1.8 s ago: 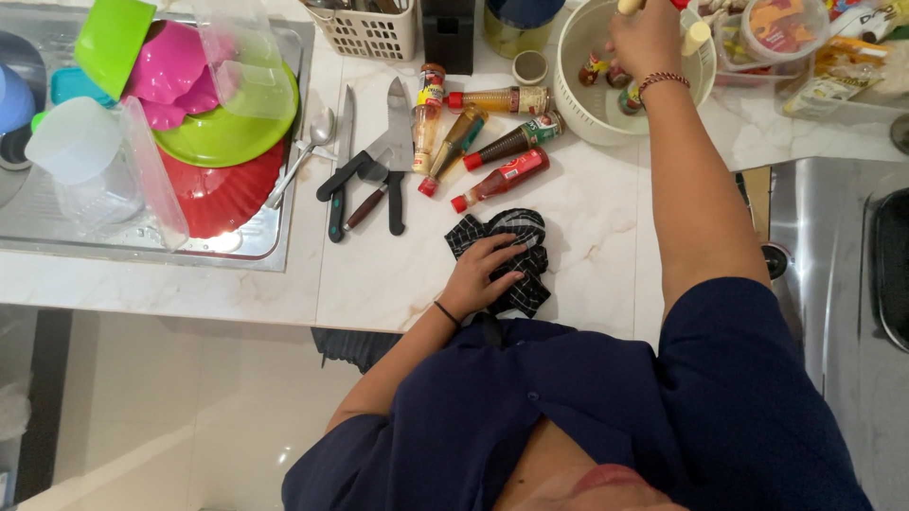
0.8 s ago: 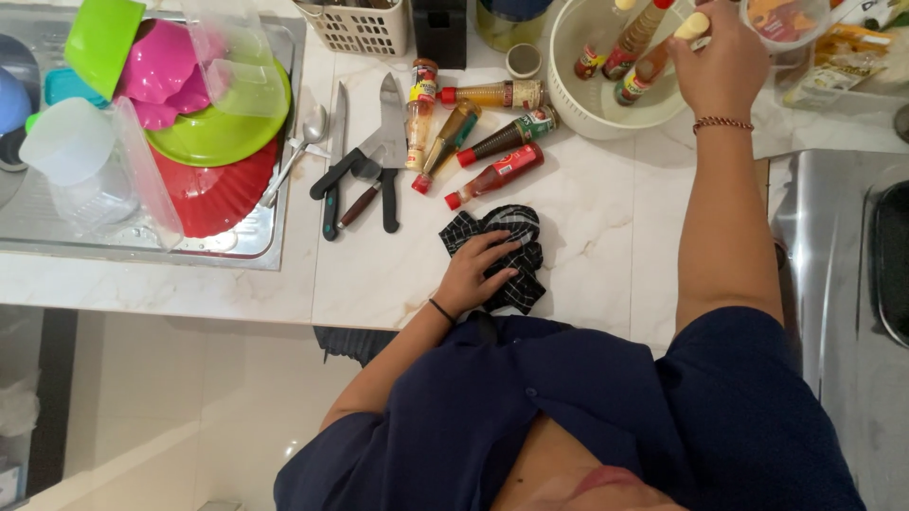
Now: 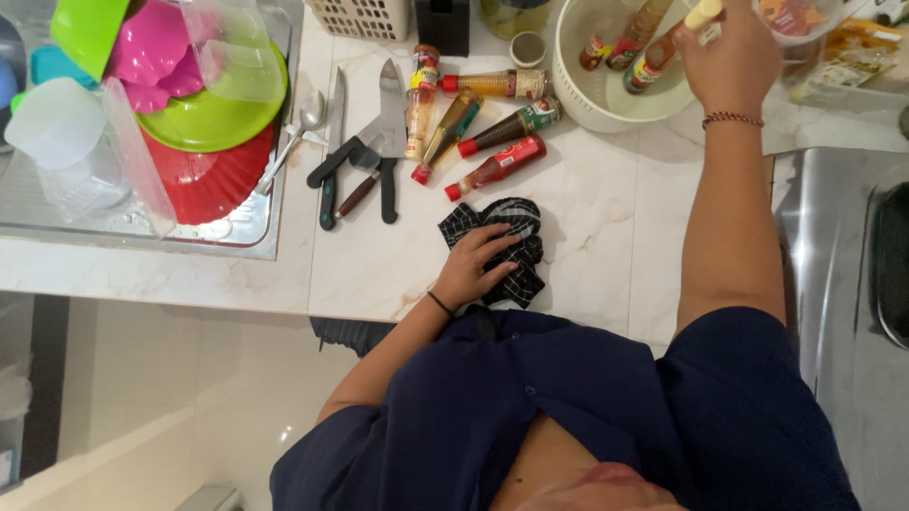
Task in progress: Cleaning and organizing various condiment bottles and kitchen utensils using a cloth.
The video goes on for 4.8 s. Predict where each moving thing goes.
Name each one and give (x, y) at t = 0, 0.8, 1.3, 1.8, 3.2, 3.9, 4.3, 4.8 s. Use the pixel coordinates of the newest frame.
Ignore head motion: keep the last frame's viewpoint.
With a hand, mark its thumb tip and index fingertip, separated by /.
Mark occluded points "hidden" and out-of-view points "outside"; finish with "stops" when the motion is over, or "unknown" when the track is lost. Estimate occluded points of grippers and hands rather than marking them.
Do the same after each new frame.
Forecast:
black checked cloth: (503, 250) (503, 250) (503, 250) (516, 236) (497, 222) (492, 265) (487, 263) (440, 241)
red sauce bottle with red label and cap: (500, 166) (495, 175) (456, 219) (366, 206) (477, 229) (465, 232) (466, 223) hidden
orange sauce bottle with cream cap: (659, 55) (609, 73) stops
left hand: (514, 266)/(517, 238) (514, 266)/(512, 232) (477, 225)/(475, 197) (364, 199)/(368, 185) (473, 246)/(474, 224) (453, 250)/(476, 212) (457, 230)/(458, 206) (468, 249)/(471, 235)
right hand: (683, 37)/(713, 10) (518, 195)/(512, 162) (476, 248)/(480, 205) (554, 203)/(556, 201) (493, 232)/(515, 200) (454, 237)/(474, 211) (469, 251)/(488, 216) (460, 241)/(464, 220)

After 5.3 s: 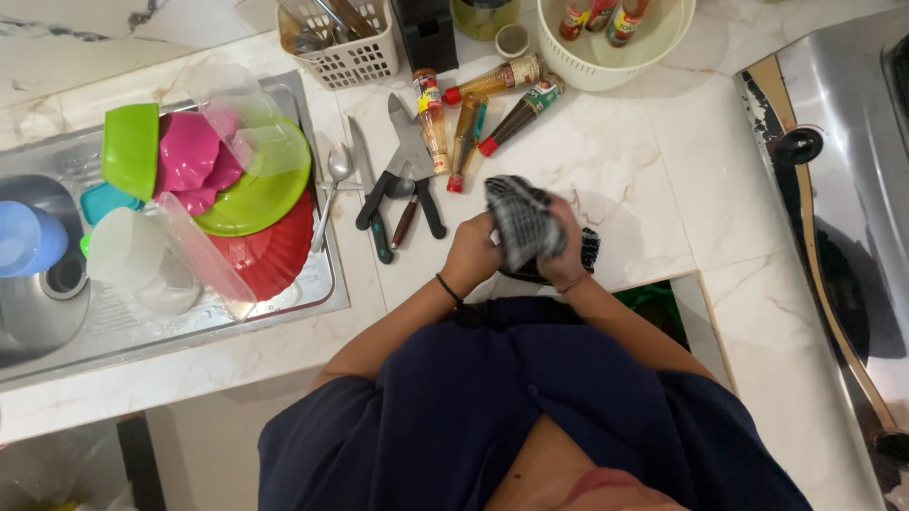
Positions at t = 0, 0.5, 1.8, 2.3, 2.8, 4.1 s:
black checked cloth: (525, 227) (511, 237) (554, 258) (528, 250) (525, 239) (542, 244)
red sauce bottle with red label and cap: hidden hidden (503, 252) (485, 188) (467, 179) (633, 16)
left hand: (516, 241)/(514, 232) (521, 252)/(518, 236) (528, 255)/(523, 248) (447, 152)/(463, 164) (417, 131)/(436, 144) (536, 272)/(549, 241)
right hand: (526, 230)/(535, 206) (509, 239)/(508, 220) (524, 209)/(511, 222) (541, 174)/(513, 184) (513, 229)/(515, 206) outside

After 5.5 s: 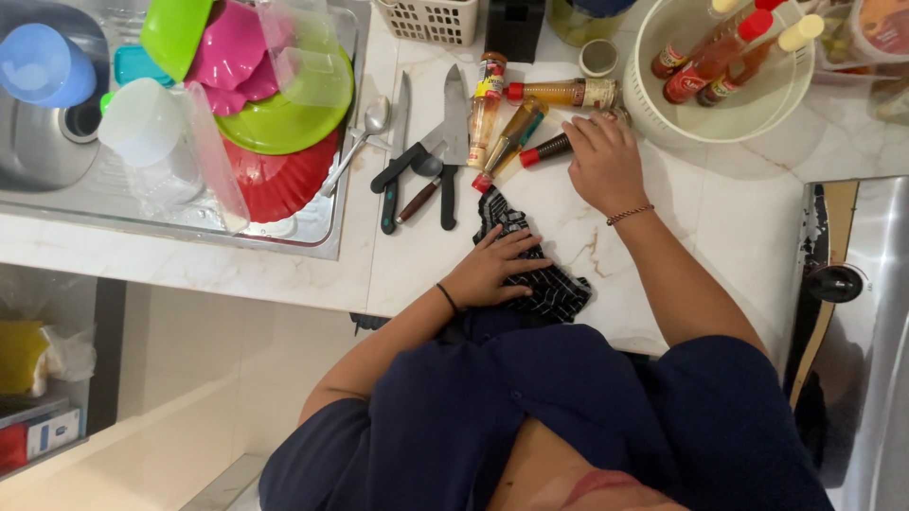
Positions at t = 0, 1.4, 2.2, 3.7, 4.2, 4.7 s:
black checked cloth: (537, 270) (538, 253) (542, 220) (504, 257) (520, 268) (523, 271)
dark sauce bottle with green label: (565, 143) (430, 200) (537, 275) hidden (528, 238) (522, 245)
left hand: (527, 294)/(549, 263) (420, 196)/(419, 170) (550, 276)/(547, 248) (520, 255)/(519, 242) (523, 253)/(517, 221) (504, 278)/(489, 211)
right hand: (575, 155)/(565, 128) (567, 237)/(572, 230) (578, 195)/(556, 201) (540, 243)/(529, 234) (535, 243)/(524, 215) (518, 263)/(526, 223)

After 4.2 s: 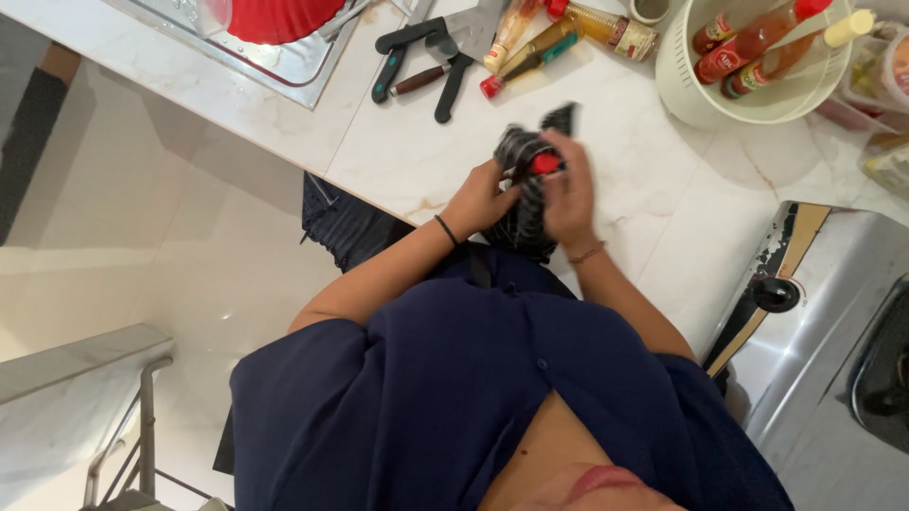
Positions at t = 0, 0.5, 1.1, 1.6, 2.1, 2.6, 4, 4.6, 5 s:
black checked cloth: (528, 185) (517, 203) (564, 166) (546, 171) (572, 170) (530, 181) (532, 200) (547, 220) (547, 220)
dark sauce bottle with green label: (537, 170) (527, 176) (458, 90) (515, 102) (538, 132) hidden (537, 184) (527, 146) (608, 192)
left hand: (523, 187)/(528, 153) (500, 201)/(515, 120) (410, 51)/(437, 40) (481, 72)/(516, 79) (540, 127)/(548, 129) (540, 178)/(537, 174) (531, 190)/(552, 165) (492, 135)/(545, 106) (579, 196)/(594, 115)
right hand: (550, 168)/(547, 138) (512, 198)/(536, 159) (600, 149)/(599, 134) (568, 172)/(584, 135) (654, 139)/(632, 130) (547, 154)/(541, 155) (576, 149)/(542, 135) (596, 171)/(605, 138) (597, 195)/(611, 177)

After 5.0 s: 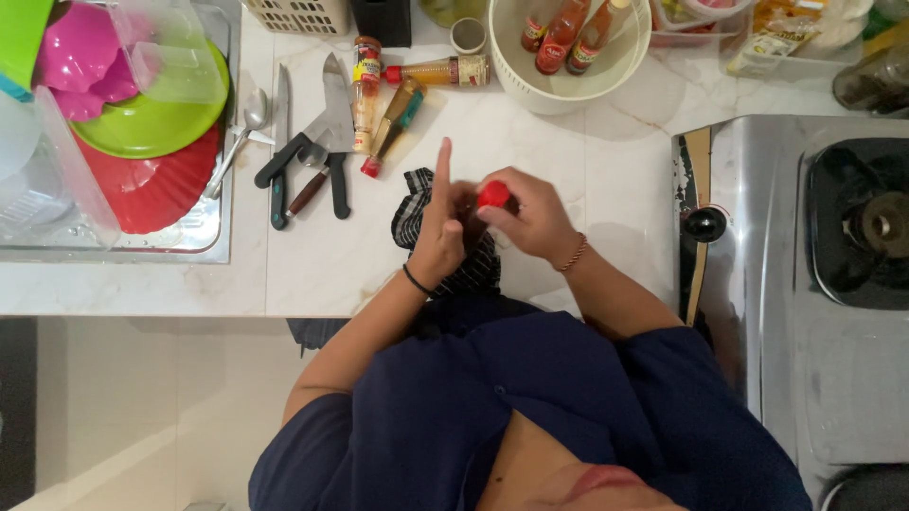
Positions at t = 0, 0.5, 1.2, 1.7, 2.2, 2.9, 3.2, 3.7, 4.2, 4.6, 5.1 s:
black checked cloth: (452, 244) (452, 244) (452, 244) (452, 244) (452, 244) (452, 244) (452, 244) (462, 249) (429, 220) (476, 210) (467, 233)
dark sauce bottle with green label: (483, 206) (630, 47) (597, 62) (591, 59) (602, 71) stops
amber bottle with teal label: (395, 122) (395, 122) (395, 122) (395, 122) (395, 122) (407, 165) (428, 178) (366, 229) (392, 229) (440, 215) (410, 206)
left hand: (452, 225)/(444, 146) (474, 251)/(488, 232) (477, 252)/(491, 232) (476, 250)/(491, 228) (481, 258)/(493, 235) (489, 255)/(490, 221) (452, 225)/(427, 193) (375, 234)/(352, 212) (422, 222)/(397, 201) (450, 225)/(434, 200) (422, 209)/(402, 187)
right hand: (479, 210)/(484, 190) (671, 22)/outside (618, 41)/(632, 31) (620, 41)/(632, 17) (645, 79)/(646, 54) (432, 176)/(416, 145) (448, 194)/(441, 157) (471, 235)/(467, 214) (434, 250)/(425, 208) (494, 180)/(491, 156) (501, 176)/(475, 163)

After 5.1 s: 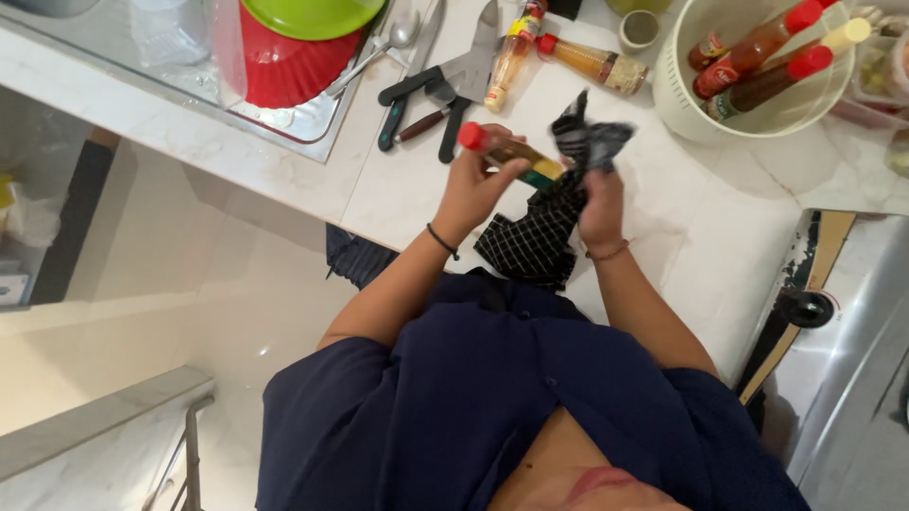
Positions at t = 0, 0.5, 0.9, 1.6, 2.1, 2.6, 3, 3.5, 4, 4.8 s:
black checked cloth: (551, 206) (530, 240) (535, 237) (535, 233) (535, 232) (535, 240) (545, 234) (551, 253) (547, 219) (562, 208)
amber bottle with teal label: (514, 156) (531, 210) (534, 211) (533, 214) (526, 181) (525, 183) (526, 188) (541, 199) (520, 193) (763, 54)
left hand: (523, 164)/(513, 137) (538, 220)/(540, 194) (540, 215)/(542, 199) (538, 226)/(540, 209) (530, 197)/(524, 160) (509, 173)/(518, 166) (524, 199)/(518, 177) (545, 226)/(544, 206) (542, 196)/(533, 172) (561, 267)/(582, 224)
right hand: (608, 166)/(587, 144) (540, 200)/(534, 185) (554, 192)/(541, 186) (544, 204)/(542, 195) (564, 189)/(569, 157) (576, 191)/(577, 182) (600, 168)/(589, 155) (595, 163)/(568, 161) (557, 198)/(581, 150) (796, 28)/(829, 17)

